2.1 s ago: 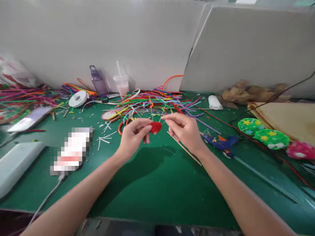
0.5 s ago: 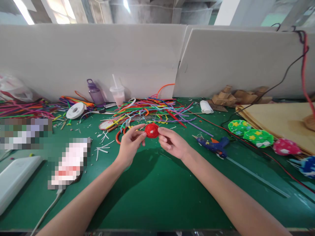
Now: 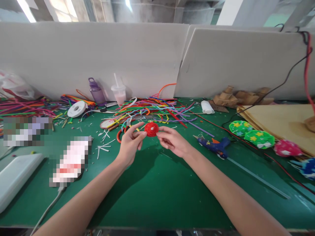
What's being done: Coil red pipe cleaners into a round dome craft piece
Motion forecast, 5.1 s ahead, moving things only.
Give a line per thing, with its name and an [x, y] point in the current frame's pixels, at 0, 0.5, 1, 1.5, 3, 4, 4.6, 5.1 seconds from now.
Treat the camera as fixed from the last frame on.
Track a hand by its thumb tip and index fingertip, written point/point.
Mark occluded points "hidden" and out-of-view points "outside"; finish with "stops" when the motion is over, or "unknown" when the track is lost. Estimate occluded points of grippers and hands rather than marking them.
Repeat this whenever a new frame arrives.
red pipe cleaner dome with white wire spokes: [151, 129] [153, 130] [153, 130] [152, 130] [156, 136] [156, 140] [155, 140] [153, 136]
left hand: [148, 132]/[144, 124] [148, 133]/[143, 121] [149, 135]/[146, 123] [151, 135]/[146, 121] [150, 133]/[151, 138] [152, 135]/[154, 140] [153, 135]/[154, 141] [149, 130]/[151, 135]
right hand: [156, 134]/[156, 133] [157, 136]/[155, 134] [158, 135]/[157, 133] [156, 135]/[154, 134] [158, 138]/[160, 139] [158, 143]/[161, 145] [160, 136]/[160, 142] [161, 132]/[159, 134]

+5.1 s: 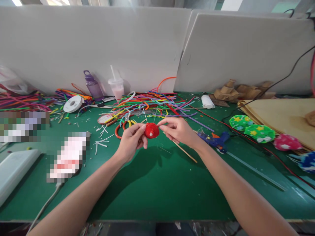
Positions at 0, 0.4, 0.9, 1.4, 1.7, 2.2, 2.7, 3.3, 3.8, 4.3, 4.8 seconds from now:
red pipe cleaner dome with white wire spokes: [152, 130] [154, 132] [152, 130] [153, 131] [152, 132] [153, 136] [151, 130] [147, 127] [149, 127] [151, 124] [151, 124]
left hand: [147, 125]/[149, 130] [153, 129]/[151, 132] [149, 127]/[149, 130] [151, 129]/[147, 127] [153, 131]/[149, 129] [153, 133]/[150, 134] [146, 126]/[148, 125] [142, 123]/[143, 123] [146, 125]/[148, 125] [148, 126]/[146, 120] [147, 127]/[144, 118]
right hand: [159, 127]/[158, 129] [159, 128]/[159, 132] [159, 131]/[156, 129] [160, 124]/[158, 125] [155, 130]/[149, 130] [155, 131]/[147, 128] [164, 122]/[159, 121] [154, 130]/[154, 131] [156, 127]/[155, 129] [158, 126]/[156, 126] [158, 126]/[156, 126]

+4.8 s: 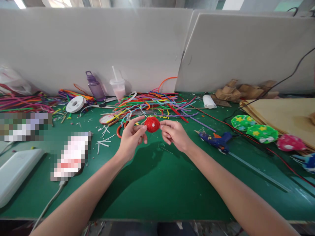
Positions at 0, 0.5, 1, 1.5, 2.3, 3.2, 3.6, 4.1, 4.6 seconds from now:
red pipe cleaner dome with white wire spokes: [152, 124] [153, 125] [152, 125] [154, 129] [153, 126] [150, 124] [154, 126] [166, 117] [154, 128]
left hand: [149, 127]/[146, 118] [151, 128]/[150, 119] [150, 128]/[150, 119] [152, 131]/[153, 122] [151, 129]/[149, 123] [146, 123]/[145, 126] [149, 126]/[147, 127] [143, 124]/[141, 123] [148, 135]/[150, 116]
right hand: [159, 126]/[157, 126] [160, 127]/[160, 129] [161, 127]/[159, 119] [158, 134]/[153, 122] [155, 132]/[151, 119] [152, 132]/[154, 121] [153, 132]/[154, 114] [161, 123]/[163, 109] [153, 135]/[148, 121]

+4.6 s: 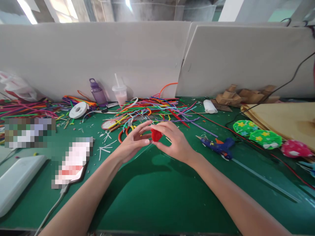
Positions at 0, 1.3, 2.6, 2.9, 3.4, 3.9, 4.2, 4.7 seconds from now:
red pipe cleaner dome with white wire spokes: [157, 134] [154, 135] [154, 136] [154, 137] [155, 136] [153, 141] stops
left hand: [150, 142]/[152, 122] [150, 140]/[153, 128] [152, 141]/[153, 129] [152, 142]/[153, 130] [146, 142]/[153, 128] [151, 141]/[152, 132] stops
right hand: [155, 141]/[150, 128] [155, 143]/[148, 129] [155, 144]/[148, 130] [156, 144]/[148, 132] [157, 143]/[149, 131] [156, 147]/[147, 135] stops

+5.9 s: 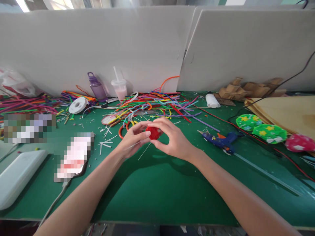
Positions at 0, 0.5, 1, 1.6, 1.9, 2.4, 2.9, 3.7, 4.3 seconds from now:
left hand: [151, 133]/[151, 124] [150, 133]/[151, 127] [152, 133]/[151, 126] [147, 131]/[150, 117] [146, 128]/[147, 121] [148, 130]/[149, 122] [151, 132]/[150, 123] [151, 132]/[151, 123] [151, 132]/[152, 121]
right hand: [154, 140]/[147, 127] [155, 141]/[146, 128] [155, 139]/[147, 128] [158, 136]/[151, 125] [161, 133]/[147, 127] [155, 132]/[152, 122] [155, 135]/[149, 125] [153, 135]/[146, 128] [154, 131]/[153, 118]

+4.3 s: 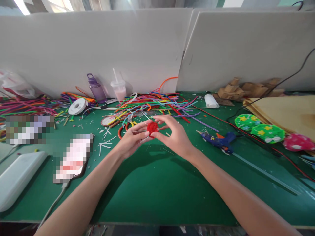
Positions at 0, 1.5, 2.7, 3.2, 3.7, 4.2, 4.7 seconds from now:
red pipe cleaner dome with white wire spokes: [153, 128] [162, 121] [156, 129] stops
left hand: [150, 133]/[151, 122] [148, 127]/[155, 124] [151, 131]/[153, 125] [151, 130]/[153, 127] [151, 130]/[152, 130] stops
right hand: [153, 132]/[152, 119] [163, 125]/[167, 109] [162, 126]/[163, 109] [162, 125]/[166, 104] [163, 125]/[166, 103] [162, 128]/[166, 101] [163, 126]/[164, 105]

